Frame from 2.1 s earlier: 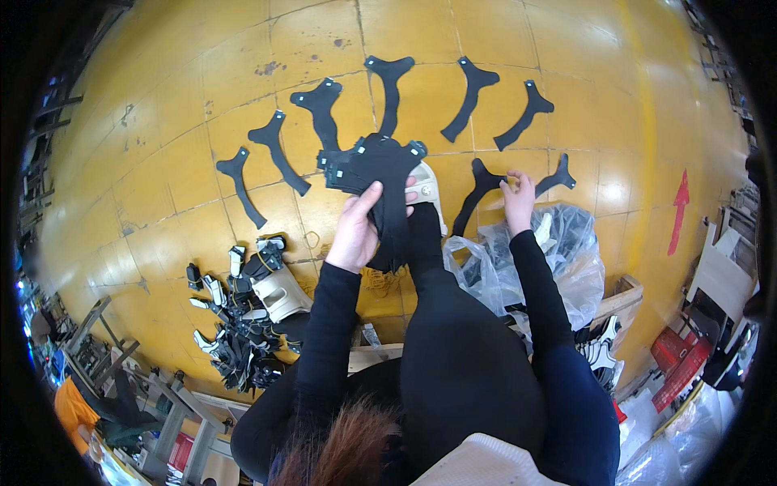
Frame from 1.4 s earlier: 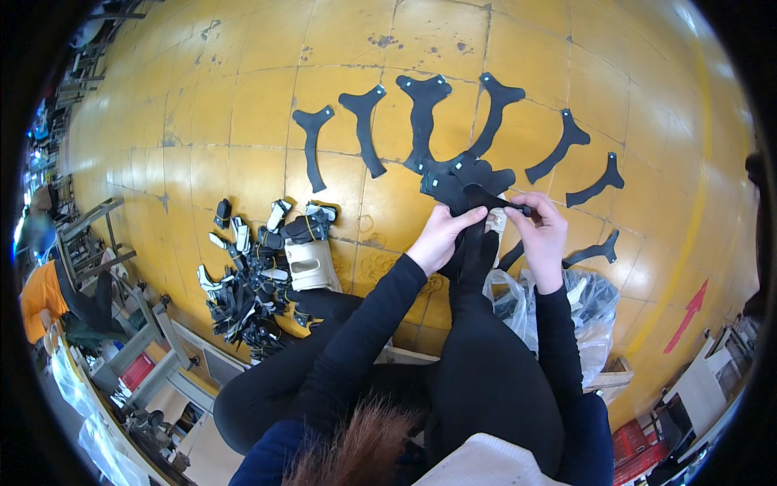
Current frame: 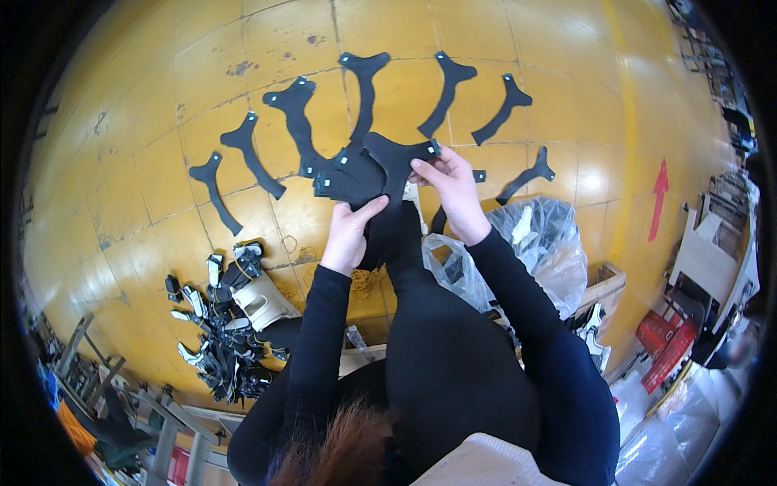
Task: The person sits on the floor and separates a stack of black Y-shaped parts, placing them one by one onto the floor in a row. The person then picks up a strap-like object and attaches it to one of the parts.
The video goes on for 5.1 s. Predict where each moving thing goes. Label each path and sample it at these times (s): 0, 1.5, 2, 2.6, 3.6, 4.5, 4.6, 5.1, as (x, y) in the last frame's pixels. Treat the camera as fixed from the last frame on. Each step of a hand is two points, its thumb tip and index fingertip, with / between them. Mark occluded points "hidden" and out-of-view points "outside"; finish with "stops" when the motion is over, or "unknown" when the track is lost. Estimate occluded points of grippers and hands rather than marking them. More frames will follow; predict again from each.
stack of black Y-shaped parts: (356, 180) (357, 184) (378, 188) (380, 192) (388, 185) (342, 169) (342, 164) (155, 207)
black Y-shaped part: (396, 158) (515, 98) stops
black Y-shaped part: hidden (388, 173) (433, 151) (517, 150) (505, 178) (407, 133) (374, 145) (153, 190)
left hand: (383, 199)/(379, 181) (370, 191)/(375, 181) (404, 223)/(406, 208) (377, 201)/(396, 194) (386, 206)/(394, 197) (376, 185)/(355, 173) (379, 181)/(358, 169) (180, 198)/(167, 204)
right hand: (416, 162)/(415, 156) (405, 171)/(403, 170) (450, 158)/(447, 155) (528, 155)/(524, 156) (507, 179)/(510, 183) (422, 150)/(431, 136) (399, 160)/(412, 139) (429, 160)/(430, 138)

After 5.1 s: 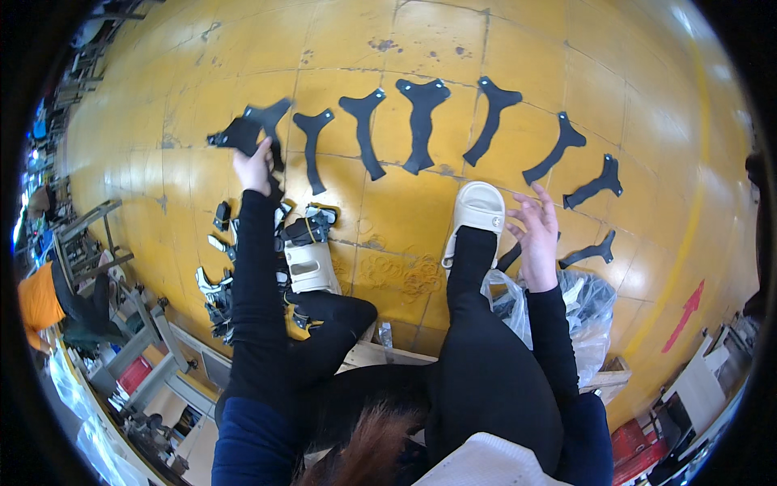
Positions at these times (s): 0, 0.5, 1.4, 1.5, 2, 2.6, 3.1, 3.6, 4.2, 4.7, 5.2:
stack of black Y-shaped parts: (243, 136) (229, 172) (482, 177) (483, 179) (472, 177) (467, 178) (459, 175) (454, 168) (449, 168) (385, 152) (445, 178)
black Y-shaped part: (268, 119) (264, 149) stops
black Y-shaped part: hidden hidden hidden hidden (513, 190) (511, 185) (501, 186) (524, 191) (512, 190) (533, 192) (525, 201)
left hand: (271, 139)/(256, 139) (222, 166)/(233, 158) (483, 199)/(488, 194) (483, 201)/(488, 196) (474, 197)/(484, 191) (471, 198)/(476, 192) (471, 198)/(473, 189) (457, 189)/(462, 180) (460, 196)/(457, 181) (392, 167)/(391, 160) (441, 196)/(451, 185)
right hand: (527, 204)/(533, 185) (542, 210)/(543, 195) (509, 207)/(505, 205) (503, 210)/(503, 211) (522, 202)/(519, 195) (511, 201)/(508, 201) (489, 214)/(484, 206) (500, 209)/(501, 197) (486, 215)/(488, 205) (511, 210)/(511, 202) (501, 216)/(503, 204)

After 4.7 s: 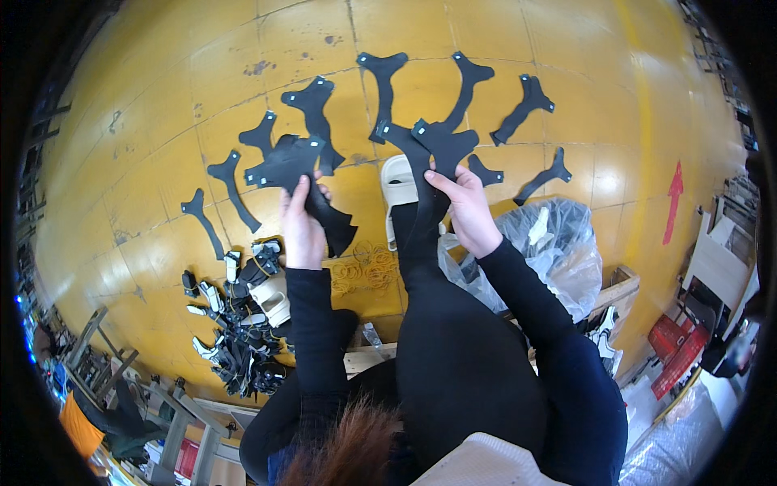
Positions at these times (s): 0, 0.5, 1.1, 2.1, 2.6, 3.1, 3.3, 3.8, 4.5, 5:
stack of black Y-shaped parts: (291, 168) (354, 169) (383, 166) (388, 162) (357, 152) (369, 155) (371, 158) (374, 146) (281, 164) (239, 173)
black Y-shaped part: (447, 147) (444, 159) (503, 191) (482, 174) stops
black Y-shaped part: hidden hidden hidden (406, 182) (451, 113) (474, 75) stops
black Y-shaped part: hidden hidden hidden hidden hidden hidden hidden (387, 165) (312, 136) (264, 149)
left hand: (302, 179)/(302, 172) (355, 188)/(364, 172) (374, 182)/(392, 175) (390, 193)/(398, 185) (359, 182)/(342, 155) (372, 183)/(376, 169) (372, 185)/(379, 169) (385, 182)/(391, 164) (324, 172)/(302, 161) (249, 184)/(246, 173)
right hand: (431, 174)/(430, 165) (426, 183)/(426, 170) (486, 201)/(487, 197) (451, 170)/(439, 165) (481, 110)/(479, 104) (435, 131)/(424, 114) (403, 175)/(396, 148) (422, 164)/(423, 147) (405, 149)/(398, 131) (405, 162)/(396, 152)

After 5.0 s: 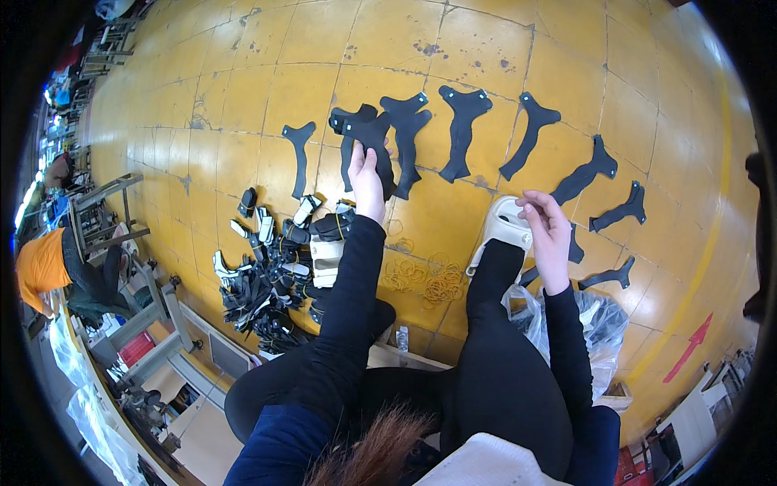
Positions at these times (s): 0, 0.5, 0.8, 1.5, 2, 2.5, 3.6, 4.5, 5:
stack of black Y-shaped parts: (367, 131) (465, 140) (474, 154) (320, 135) (404, 120) (497, 167) (460, 146) (467, 171) (497, 183)
black Y-shaped part: hidden (472, 165) (484, 188) (351, 125) stops
black Y-shaped part: hidden hidden hidden hidden hidden hidden hidden (613, 243) (623, 271)
left hand: (373, 147)/(371, 135) (461, 180)/(468, 168) (484, 199)/(478, 172) (334, 159)/(319, 144) (398, 144)/(410, 133) (481, 186)/(485, 174) (470, 188)/(454, 163) (464, 204)/(455, 178) (480, 207)/(490, 192)
right hand: (529, 209)/(525, 196) (505, 179)/(513, 154) (518, 190)/(523, 182) (541, 194)/(541, 177) (518, 184)/(518, 165) (520, 179)/(526, 155) (552, 180)/(561, 159) (590, 254)/(597, 247) (597, 259)/(607, 254)

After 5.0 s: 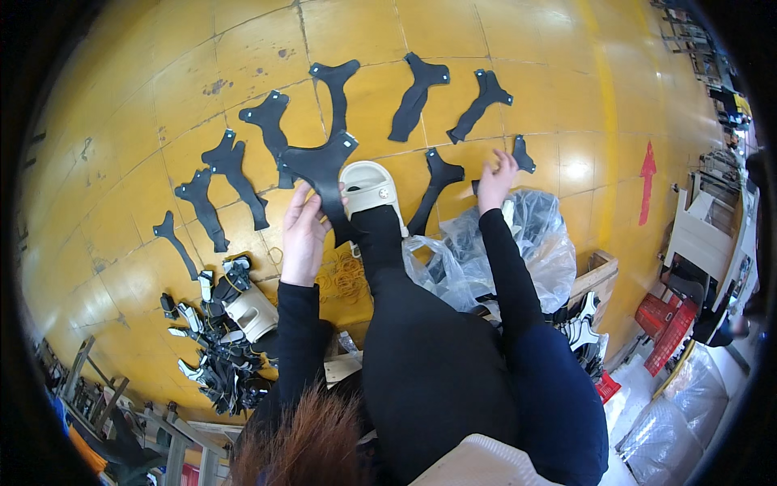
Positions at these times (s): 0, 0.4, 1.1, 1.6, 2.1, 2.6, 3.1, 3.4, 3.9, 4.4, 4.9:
stack of black Y-shaped parts: (319, 166) (335, 165) (321, 166) (315, 176) (257, 183) (277, 190) (276, 181) (162, 241) (169, 249) (199, 210) (289, 142)
black Y-shaped part: hidden (353, 169) (349, 171) (351, 179) (348, 96) (345, 120) (338, 80) stops
black Y-shaped part: hidden hidden hidden hidden hidden hidden hidden (169, 211) (168, 227) stops
left hand: (315, 198)/(320, 177) (347, 200)/(336, 176) (339, 199)/(331, 182) (326, 192)/(327, 192) (272, 194)/(267, 193) (304, 196)/(287, 182) (287, 192)/(272, 183) (180, 235)/(168, 234) (179, 252)/(170, 251) (210, 216)/(205, 210) (289, 154)/(278, 140)
right hand: (487, 163)/(494, 153) (363, 198)/(369, 190) (355, 198)/(367, 196) (353, 204)/(358, 198) (346, 121)/(351, 127) (343, 145)/(347, 150) (331, 190)/(326, 183) (348, 216)/(342, 212) (353, 211)/(348, 206) (348, 210)/(344, 206) (345, 211)/(342, 207)

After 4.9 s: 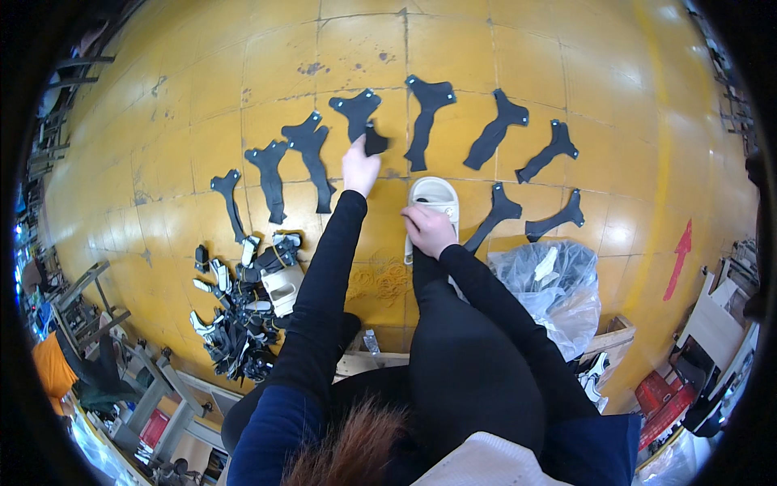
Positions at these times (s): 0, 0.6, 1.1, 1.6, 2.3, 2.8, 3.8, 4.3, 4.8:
stack of black Y-shaped parts: (373, 141) (230, 292) (138, 330) (168, 273) (246, 251) (252, 266) (218, 394) (217, 413) (257, 417)
black Y-shaped part: hidden hidden hidden hidden (508, 364) (524, 365) (305, 395) (304, 415) (599, 255)
left hand: (370, 151)/(362, 136) (242, 329)/(243, 291) (152, 334)/(155, 317) (187, 278)/(199, 258) (258, 258)/(272, 242) (257, 294)/(286, 275) (281, 435)/(312, 382) (217, 442)/(312, 400) (227, 443)/(323, 387)
right hand: (409, 219)/(407, 214) (451, 145)/(467, 125) (502, 191)/(514, 173) (544, 233)/(553, 217) (500, 379)/(510, 373) (516, 376)/(520, 373) (371, 408)/(370, 378) (372, 421)/(376, 395) (590, 295)/(597, 281)

